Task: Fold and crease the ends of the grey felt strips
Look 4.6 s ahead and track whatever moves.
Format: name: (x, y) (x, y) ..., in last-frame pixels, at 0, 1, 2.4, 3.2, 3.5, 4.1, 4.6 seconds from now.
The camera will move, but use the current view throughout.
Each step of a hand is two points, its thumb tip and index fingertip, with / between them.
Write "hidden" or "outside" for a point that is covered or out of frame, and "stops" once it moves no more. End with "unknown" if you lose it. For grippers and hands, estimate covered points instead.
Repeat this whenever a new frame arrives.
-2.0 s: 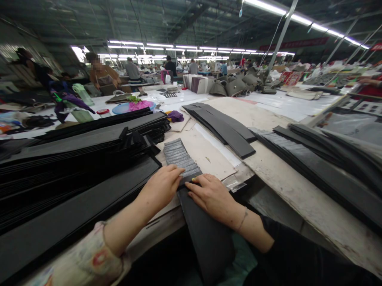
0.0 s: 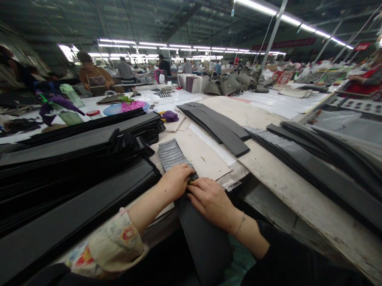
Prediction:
left hand: (188, 178)/(195, 176) (185, 184)/(185, 177) (171, 174)/(176, 171) (186, 172)/(184, 170) (186, 177)/(188, 174) (187, 175)/(193, 171) (188, 176)/(193, 178)
right hand: (190, 196)/(187, 191) (193, 184)/(190, 170) (182, 189)/(180, 183) (184, 188)/(182, 184) (186, 192)/(183, 186) (187, 191)/(186, 189) (191, 187)/(189, 181)

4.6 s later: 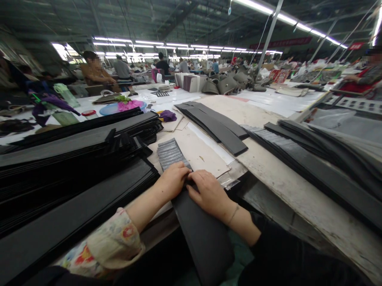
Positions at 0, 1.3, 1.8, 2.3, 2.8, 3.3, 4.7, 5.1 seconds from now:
left hand: (187, 175)/(191, 177) (173, 183)/(176, 184) (160, 182)/(168, 181) (173, 169)/(173, 170) (181, 169)/(175, 170) (182, 172)/(181, 171) (181, 175)/(187, 174) (172, 181)/(175, 174)
right hand: (190, 186)/(188, 181) (185, 183)/(181, 182) (179, 185)/(182, 184) (179, 184)/(183, 184) (181, 184)/(183, 183) (181, 185)/(181, 183) (188, 176)/(187, 162) (181, 178)/(181, 170)

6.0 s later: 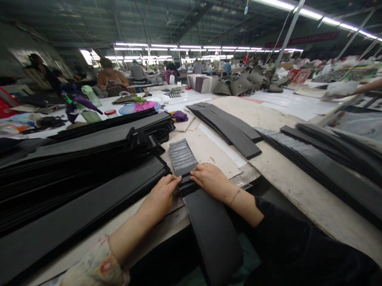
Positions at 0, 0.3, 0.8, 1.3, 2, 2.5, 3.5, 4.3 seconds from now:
left hand: (171, 187)/(182, 180) (172, 169)/(178, 167) (182, 162)/(180, 166) (191, 166)/(195, 160) (193, 168)/(196, 170) (183, 173)/(186, 167) (177, 184)/(179, 177) (197, 213)/(178, 183)
right hand: (190, 179)/(192, 177) (190, 179)/(192, 177) (190, 178)/(193, 178) (190, 180)/(194, 179) (192, 179)/(193, 179) (190, 174)/(192, 170) (188, 174)/(191, 172) (193, 149)/(186, 157)

